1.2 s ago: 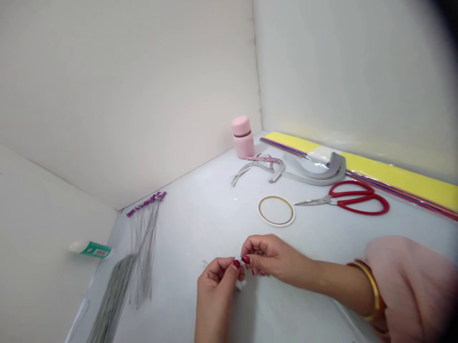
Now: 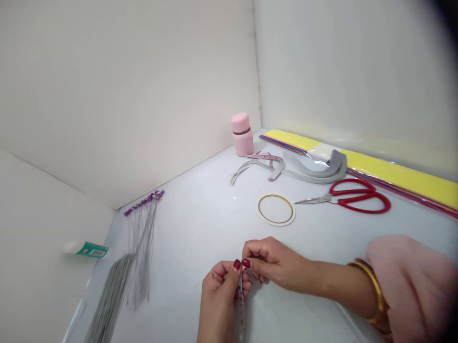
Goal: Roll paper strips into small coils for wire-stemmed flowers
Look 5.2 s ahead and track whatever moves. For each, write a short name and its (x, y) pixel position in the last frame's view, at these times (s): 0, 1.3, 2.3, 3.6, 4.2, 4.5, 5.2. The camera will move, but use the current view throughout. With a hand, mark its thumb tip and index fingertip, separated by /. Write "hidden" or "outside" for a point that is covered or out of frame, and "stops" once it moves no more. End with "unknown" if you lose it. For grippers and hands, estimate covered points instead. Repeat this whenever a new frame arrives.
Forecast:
white patterned paper strip: (241, 295) (239, 298) (240, 258) (240, 266) (240, 259) (240, 262) (238, 264)
left hand: (241, 260)/(244, 276) (242, 262)/(241, 265) (239, 259)/(242, 272) (238, 261)/(241, 271) (239, 261)/(242, 273) (237, 261)/(240, 273) (242, 263)/(246, 277)
right hand: (244, 264)/(248, 274) (249, 263)/(252, 274) (244, 253)/(249, 262) (246, 268)/(251, 275) (245, 261)/(250, 267) (252, 265)/(251, 273) (245, 263)/(250, 269)

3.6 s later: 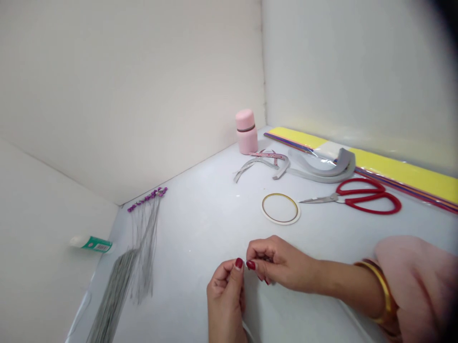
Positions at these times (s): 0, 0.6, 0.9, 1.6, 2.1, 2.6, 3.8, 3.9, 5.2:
white patterned paper strip: (244, 264) (243, 257) (244, 259) (241, 262) (238, 273) (238, 272) (247, 298) (247, 299) (253, 297)
left hand: (242, 259)/(244, 268) (242, 259)/(245, 271) (241, 259)/(244, 271) (245, 261)/(249, 275) (249, 263)/(256, 277) (245, 265)/(243, 253) (248, 265)/(247, 263) (248, 265)/(248, 266) (244, 261)/(242, 255)

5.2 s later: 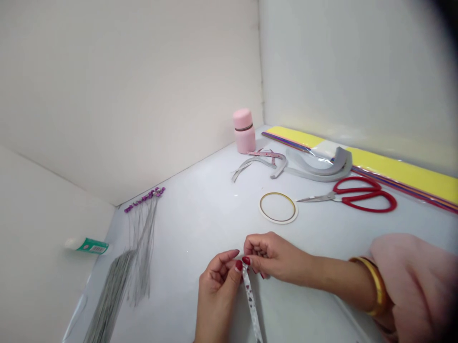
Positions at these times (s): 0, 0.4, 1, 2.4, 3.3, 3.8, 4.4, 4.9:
white patterned paper strip: (250, 297) (255, 297) (253, 293) (267, 304) (285, 300) (298, 295) (288, 291) (291, 297)
left hand: (241, 261)/(239, 255) (236, 258)/(229, 251) (238, 261)/(233, 251) (236, 258)/(239, 260) (239, 265)/(244, 259) (239, 260)/(248, 260) (237, 260)/(244, 272) (237, 258)/(242, 272)
right hand: (246, 261)/(251, 264) (244, 268)/(248, 272) (243, 259)/(251, 276) (241, 266)/(246, 273) (242, 267)/(249, 275) (245, 264)/(251, 272) (243, 264)/(249, 271) (244, 271)/(250, 278)

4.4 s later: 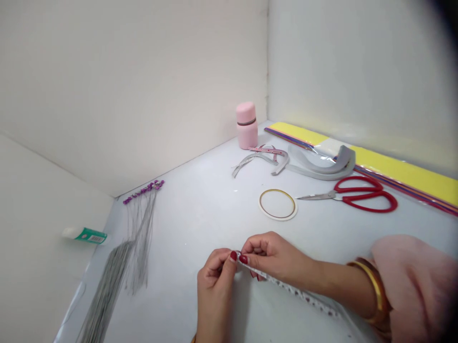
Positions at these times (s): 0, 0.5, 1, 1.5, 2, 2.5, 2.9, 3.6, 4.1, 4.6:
white patterned paper strip: (285, 286) (288, 291) (297, 287) (287, 276) (271, 288) (254, 289) (242, 258) (242, 253) stops
left hand: (235, 254)/(242, 265) (235, 252)/(239, 266) (234, 252)/(239, 264) (237, 261)/(247, 259) (238, 261)/(244, 260) (242, 256)/(243, 256) (236, 254)/(238, 256) (238, 264)/(242, 258) (236, 265)/(242, 258) (237, 255)/(241, 258)

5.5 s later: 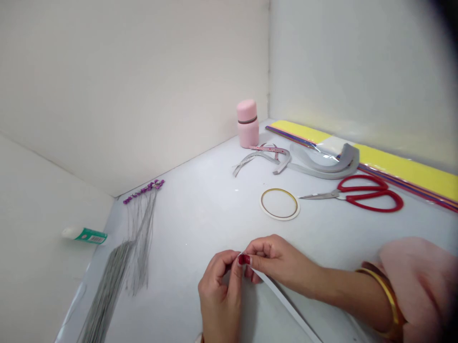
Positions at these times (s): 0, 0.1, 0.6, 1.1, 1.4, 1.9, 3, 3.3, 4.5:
white patterned paper strip: (276, 290) (276, 289) (264, 292) (266, 294) (277, 283) (271, 278) (270, 280) (274, 284) (256, 288)
right hand: (242, 260)/(246, 270) (242, 258)/(247, 269) (242, 256)/(239, 266) (242, 255)/(243, 269) (241, 259)/(246, 268) (242, 257)/(246, 266) (245, 253)/(244, 263) stops

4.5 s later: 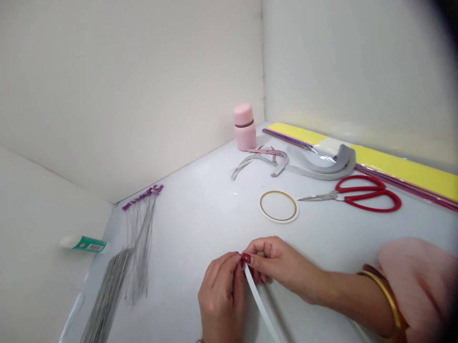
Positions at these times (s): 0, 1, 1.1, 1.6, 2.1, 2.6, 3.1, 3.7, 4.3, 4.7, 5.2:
white patterned paper strip: (256, 294) (242, 262) (242, 261) (241, 261) (269, 281) (265, 283) (260, 282) (257, 281) (252, 283) (257, 283) (253, 276)
left hand: (238, 268)/(244, 260) (234, 257)/(237, 258) (235, 258)/(236, 257) (235, 258)/(235, 253) (236, 267)/(238, 260) (238, 269)/(241, 254) (241, 259)/(239, 258) (240, 258)/(236, 257) (239, 267)/(245, 258) (241, 263)/(246, 263) (235, 257)/(235, 259)

